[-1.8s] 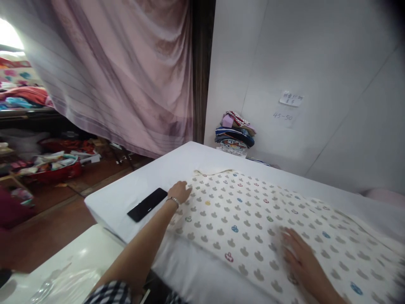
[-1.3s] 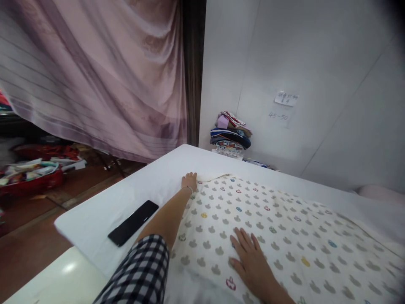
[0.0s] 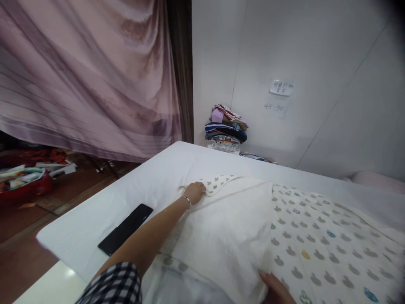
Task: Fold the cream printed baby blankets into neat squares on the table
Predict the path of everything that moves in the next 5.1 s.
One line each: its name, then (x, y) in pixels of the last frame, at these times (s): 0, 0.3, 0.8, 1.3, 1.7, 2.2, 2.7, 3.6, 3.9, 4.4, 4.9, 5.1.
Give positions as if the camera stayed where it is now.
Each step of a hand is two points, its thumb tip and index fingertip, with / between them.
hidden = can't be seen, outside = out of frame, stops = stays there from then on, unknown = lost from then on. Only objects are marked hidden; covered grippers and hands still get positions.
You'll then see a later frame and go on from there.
cream printed baby blanket: (278, 236) (280, 240) (301, 257) (313, 270) (314, 273) (314, 271) (301, 264) (292, 256) (286, 253) stops
left hand: (203, 194)/(206, 194) (211, 171)/(211, 175) (246, 225)/(242, 236) (263, 273)/(270, 270) (258, 286)/(267, 277) (264, 303)/(264, 285) (246, 255)/(251, 251) (205, 192)/(207, 190) (195, 196)/(197, 194) (190, 204)/(191, 201) (186, 215)/(188, 210) (184, 218)/(188, 211)

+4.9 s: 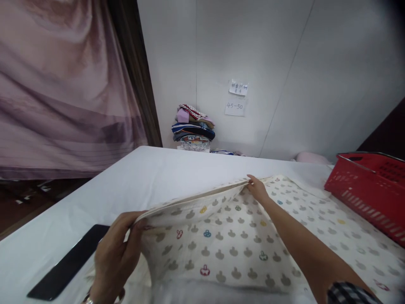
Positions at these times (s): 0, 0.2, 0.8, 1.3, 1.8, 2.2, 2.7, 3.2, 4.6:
cream printed baby blanket: (246, 226) (245, 227) (245, 229) (241, 226) (248, 237) (250, 236) (252, 234) (250, 231) (253, 234)
left hand: (144, 221)/(148, 215) (142, 223)/(147, 216) (141, 185)/(142, 185) (148, 165)/(150, 168) (242, 222)/(238, 204) (236, 219)/(238, 219) (229, 209)/(228, 208) (229, 209)/(227, 208) (225, 227)/(224, 224)
right hand: (250, 184)/(247, 175) (250, 184)/(246, 178) (259, 180)/(256, 181) (260, 183)/(259, 184) (248, 210)/(243, 211) (264, 222)/(256, 216) (328, 223)/(326, 213) (323, 210)/(322, 209) (344, 220)/(334, 208)

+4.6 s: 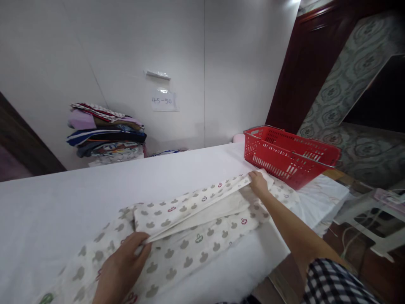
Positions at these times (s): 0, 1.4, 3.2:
cream printed baby blanket: (187, 230) (195, 224) (178, 238)
left hand: (148, 243)/(149, 240) (140, 238)/(136, 237) (130, 237)/(129, 235)
right hand: (252, 181)/(247, 174) (268, 157)/(264, 154) (276, 188)/(277, 192)

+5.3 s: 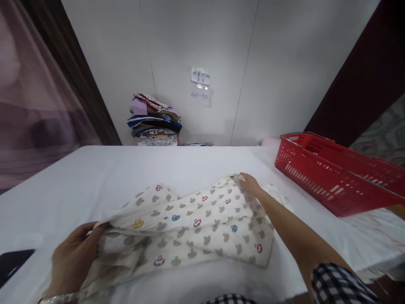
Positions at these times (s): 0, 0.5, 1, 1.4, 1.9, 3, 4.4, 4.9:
cream printed baby blanket: (187, 224) (184, 226) (187, 227) (186, 229) (188, 229) (187, 229) hidden (192, 163)
right hand: (240, 181)/(239, 173) (247, 189)/(251, 194) (245, 178)/(247, 184) (233, 181)/(235, 184) (272, 231)/(268, 232) (245, 191)/(244, 188) unknown

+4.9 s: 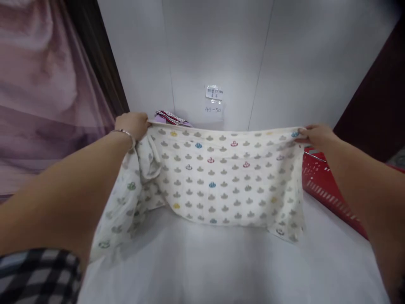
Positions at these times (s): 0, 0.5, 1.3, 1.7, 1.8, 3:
cream printed baby blanket: (206, 176) (232, 142) (237, 198) (237, 203) (234, 203) (209, 208)
left hand: (151, 121)/(143, 120) (174, 155)/(171, 153) (202, 237)/(199, 246) (201, 246)/(198, 253) (202, 248)/(199, 253) (90, 217)/(97, 216)

